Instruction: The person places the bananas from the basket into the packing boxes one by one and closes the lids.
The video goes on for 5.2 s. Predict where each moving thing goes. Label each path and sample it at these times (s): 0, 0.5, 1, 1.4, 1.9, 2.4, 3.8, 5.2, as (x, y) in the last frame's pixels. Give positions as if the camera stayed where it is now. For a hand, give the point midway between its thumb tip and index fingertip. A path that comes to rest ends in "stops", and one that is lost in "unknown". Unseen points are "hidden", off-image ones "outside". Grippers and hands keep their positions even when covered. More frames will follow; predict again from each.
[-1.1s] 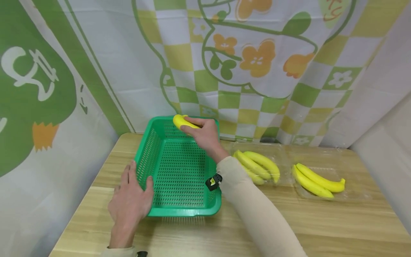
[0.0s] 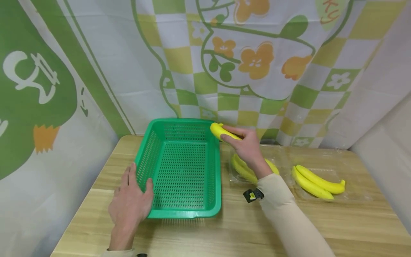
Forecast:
yellow banana: (225, 133) (246, 139) (267, 148) (281, 152) (299, 156) (316, 170) stops
left hand: (138, 168) (138, 168) (138, 168) (138, 168) (138, 168) (138, 168) (137, 168) (144, 158)
right hand: (216, 131) (236, 135) (255, 142) (271, 147) (290, 151) (305, 164) (302, 169) (306, 171)

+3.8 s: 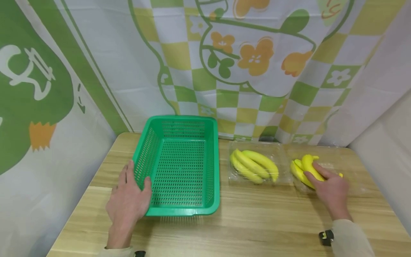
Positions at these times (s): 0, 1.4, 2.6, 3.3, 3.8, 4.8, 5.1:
clear plastic clamshell box: (324, 171) (324, 171) (324, 171) (324, 171) (324, 171) (329, 163) (324, 165)
left hand: (135, 166) (142, 156) (155, 158) (214, 149) (274, 133) (303, 129) (318, 164)
right hand: (301, 167) (305, 168) (310, 170) (323, 158) (341, 135) unknown

